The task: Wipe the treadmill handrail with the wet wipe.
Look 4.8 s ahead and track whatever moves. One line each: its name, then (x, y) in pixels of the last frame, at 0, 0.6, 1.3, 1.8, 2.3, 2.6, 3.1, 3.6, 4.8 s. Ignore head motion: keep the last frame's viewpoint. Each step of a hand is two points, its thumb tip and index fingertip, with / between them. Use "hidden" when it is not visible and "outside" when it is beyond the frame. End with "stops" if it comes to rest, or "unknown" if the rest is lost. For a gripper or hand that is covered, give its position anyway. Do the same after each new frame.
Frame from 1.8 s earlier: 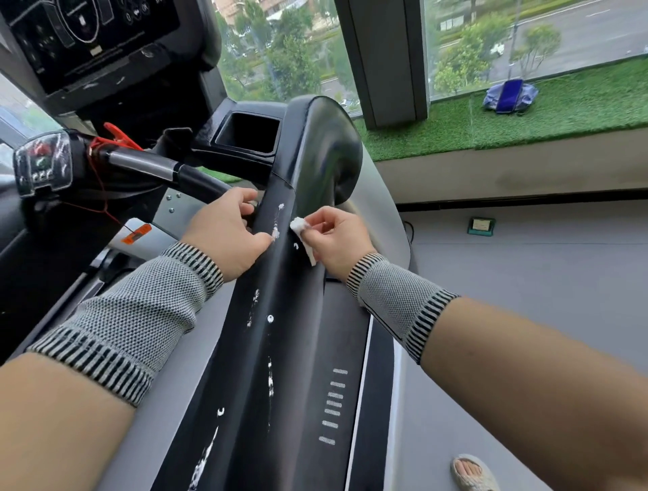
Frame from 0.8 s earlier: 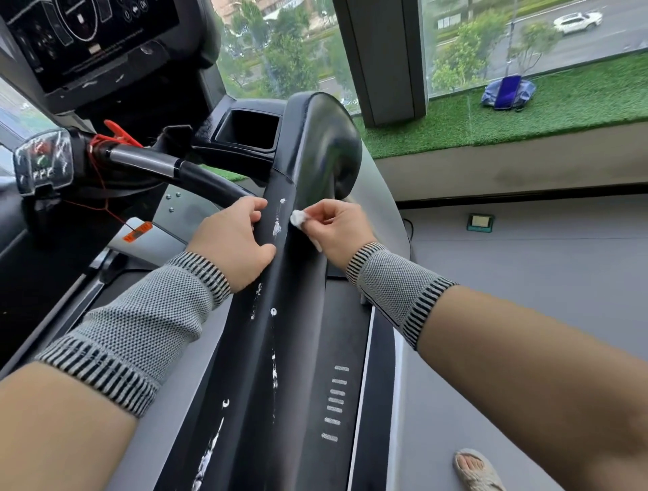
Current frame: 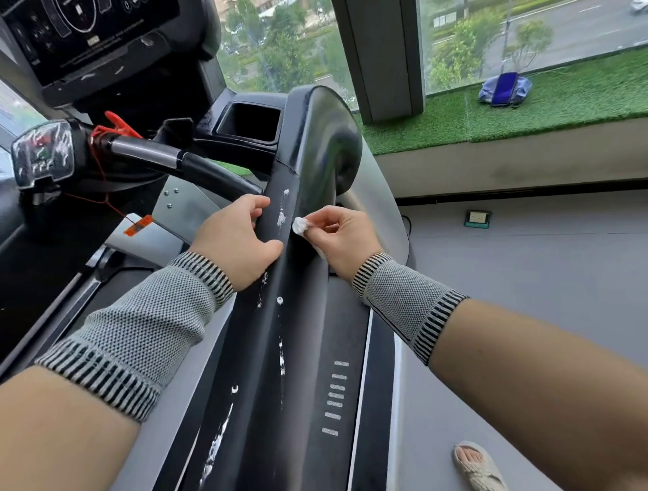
white wet wipe: (300, 226) (310, 276) (325, 289) (330, 285) (327, 272) (309, 262) (288, 270) (282, 324) (300, 244)
left hand: (280, 239)/(267, 195) (280, 243)/(268, 198) (280, 243)/(270, 198) (280, 243)/(269, 199) (273, 257)/(262, 217) (268, 280)/(257, 239) (268, 287)/(257, 239) stops
right hand: (296, 225)/(298, 226) (310, 273)/(310, 272) (320, 289)/(325, 292) (324, 283)/(329, 288) (322, 267)/(327, 275) (303, 257)/(310, 270) (286, 270)/(287, 274) (290, 317)/(277, 319) (296, 244)/(294, 244)

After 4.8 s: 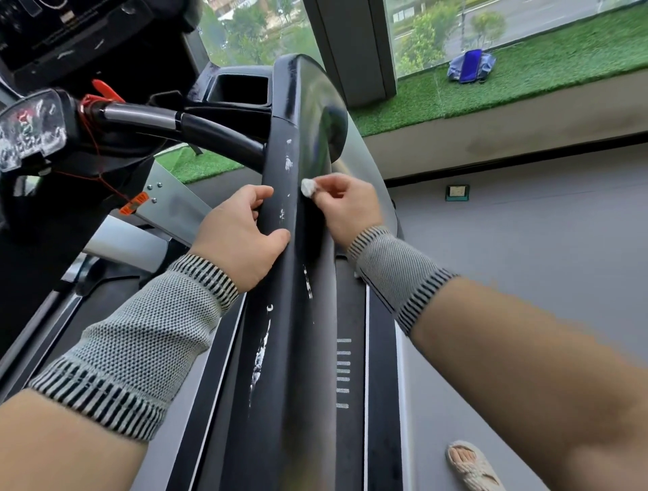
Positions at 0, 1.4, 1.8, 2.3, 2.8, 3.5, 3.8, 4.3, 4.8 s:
white wet wipe: (309, 187) (335, 244) (339, 281) (319, 227) (300, 261) (301, 283) (302, 265) (306, 311) (309, 284)
left hand: (287, 225)/(270, 180) (286, 240)/(270, 193) (286, 241)/(270, 194) (287, 242)/(268, 195) (284, 243)/(265, 199) (276, 267)/(260, 218) (276, 268)/(261, 221) stops
right hand: (305, 189)/(303, 187) (332, 246)/(332, 245) (338, 286)/(337, 285) (312, 220)/(321, 237) (290, 258)/(301, 267) (301, 284)/(299, 286) (298, 263)/(300, 268) (303, 305)/(302, 310) (305, 280)/(303, 283)

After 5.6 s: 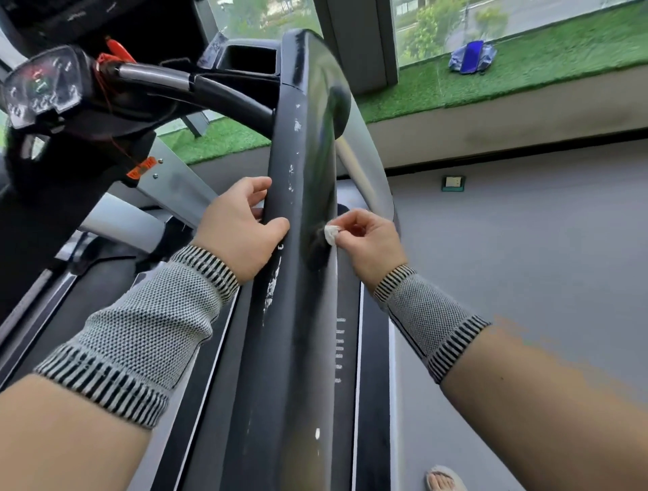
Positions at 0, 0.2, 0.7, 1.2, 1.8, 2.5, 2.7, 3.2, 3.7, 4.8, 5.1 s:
white wet wipe: (331, 235) (337, 247) (342, 246) (339, 247) (316, 287) (309, 307) (307, 277) (325, 316) (340, 320) (319, 331) (300, 340)
left hand: (284, 218)/(271, 177) (284, 216)/(270, 176) (276, 214)/(270, 196) (279, 245)/(272, 220) (286, 280)/(287, 244) (291, 316)/(277, 243) (286, 341)/(284, 266) (282, 337)/(288, 288) (282, 340)/(289, 285) (270, 369)/(259, 286) (272, 351)/(253, 286)
right hand: (332, 236)/(331, 233) (332, 246)/(336, 246) (338, 248)/(338, 250) (337, 248)/(339, 251) (307, 281)/(317, 294) (313, 304)/(308, 304) (310, 276)/(308, 275) (324, 309)/(324, 315) (332, 321)/(334, 330) (309, 318)/(324, 340) (290, 331)/(299, 346)

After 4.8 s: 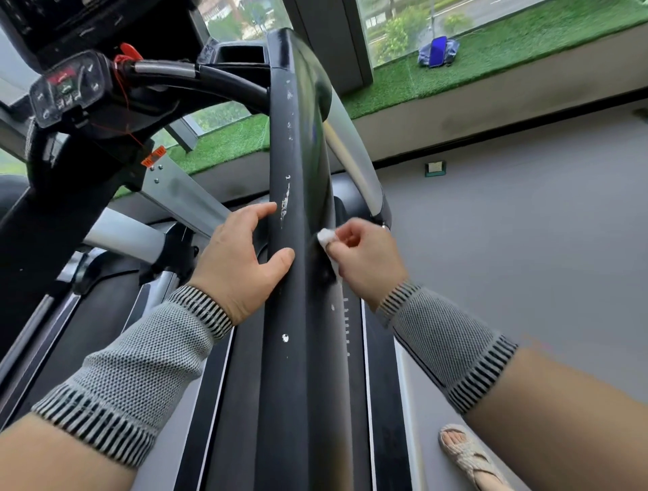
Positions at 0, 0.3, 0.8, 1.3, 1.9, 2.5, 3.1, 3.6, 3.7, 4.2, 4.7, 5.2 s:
white wet wipe: (326, 239) (312, 239) (312, 228) (313, 250) (338, 268) (346, 283) (338, 288) (328, 328) (326, 295) (312, 307) (318, 356) (336, 302)
left hand: (292, 251)/(275, 202) (291, 248)/(271, 203) (289, 257)/(269, 208) (293, 256)/(273, 209) (289, 256)/(269, 215) (287, 309)/(265, 244) (285, 318)/(275, 255) (298, 349)/(279, 270) (298, 352)/(280, 270) (299, 354)/(278, 270) stops
right hand: (317, 230)/(330, 246) (303, 233)/(312, 244) (306, 225)/(310, 231) (313, 249)/(311, 252) (341, 272)/(337, 270) (340, 284)/(343, 291) (330, 282)/(340, 298) (319, 322)/(329, 342) (319, 287)/(330, 307) (309, 306)/(312, 315) (317, 350)/(314, 357) (333, 300)/(333, 308)

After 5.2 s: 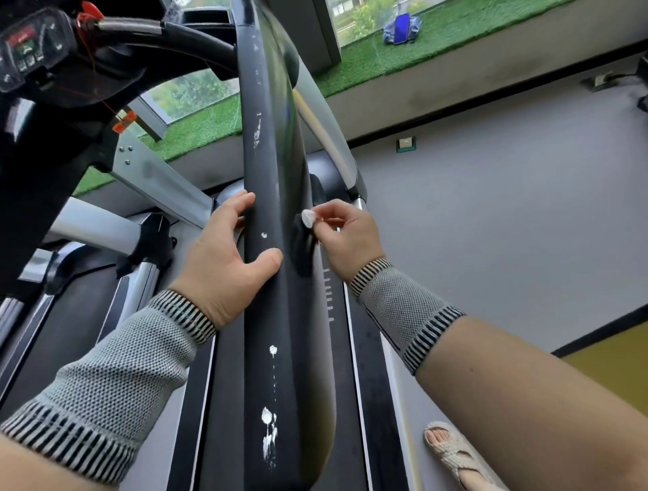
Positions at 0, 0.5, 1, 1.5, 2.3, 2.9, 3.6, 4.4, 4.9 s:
white wet wipe: (309, 218) (317, 205) (322, 252) (310, 297) (292, 285) (296, 328) (312, 304) (328, 286) (331, 377)
left hand: (279, 248)/(254, 188) (282, 248)/(253, 188) (278, 250)/(251, 192) (270, 284)/(252, 215) (275, 279)/(249, 222) (268, 314)/(246, 248) (262, 314)/(251, 250) (265, 327)/(255, 256) (255, 327)/(239, 273)
right hand: (306, 218)/(306, 221) (312, 207)/(314, 209) (314, 249)/(320, 263) (301, 292)/(307, 306) (290, 280)/(291, 286) (294, 326)/(298, 336) (309, 301)/(310, 308) (325, 289)/(325, 293) (319, 368)/(327, 388)

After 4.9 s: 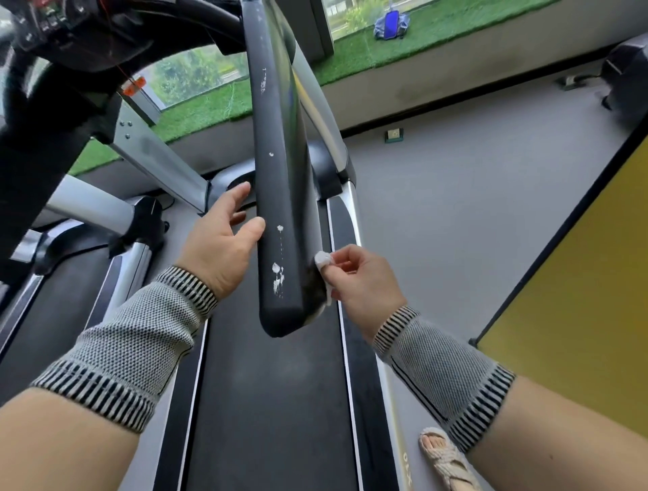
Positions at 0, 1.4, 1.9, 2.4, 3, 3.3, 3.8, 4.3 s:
white wet wipe: (323, 262) (320, 297) (321, 308) (216, 358) (200, 302) (193, 277) (270, 263) (267, 287)
left hand: (265, 217)/(252, 182) (253, 287)/(260, 245) (252, 315)/(261, 274) (241, 371)/(222, 364) (187, 304)/(163, 317) (199, 271)/(183, 302) (261, 262)/(280, 262) (257, 299)/(281, 275)
right hand: (314, 255)/(320, 270) (311, 284)/(317, 299) (324, 308)/(321, 303) (215, 339)/(225, 345) (210, 282)/(199, 285) (253, 222)/(256, 210) (261, 231)/(281, 230) (258, 233)/(278, 232)

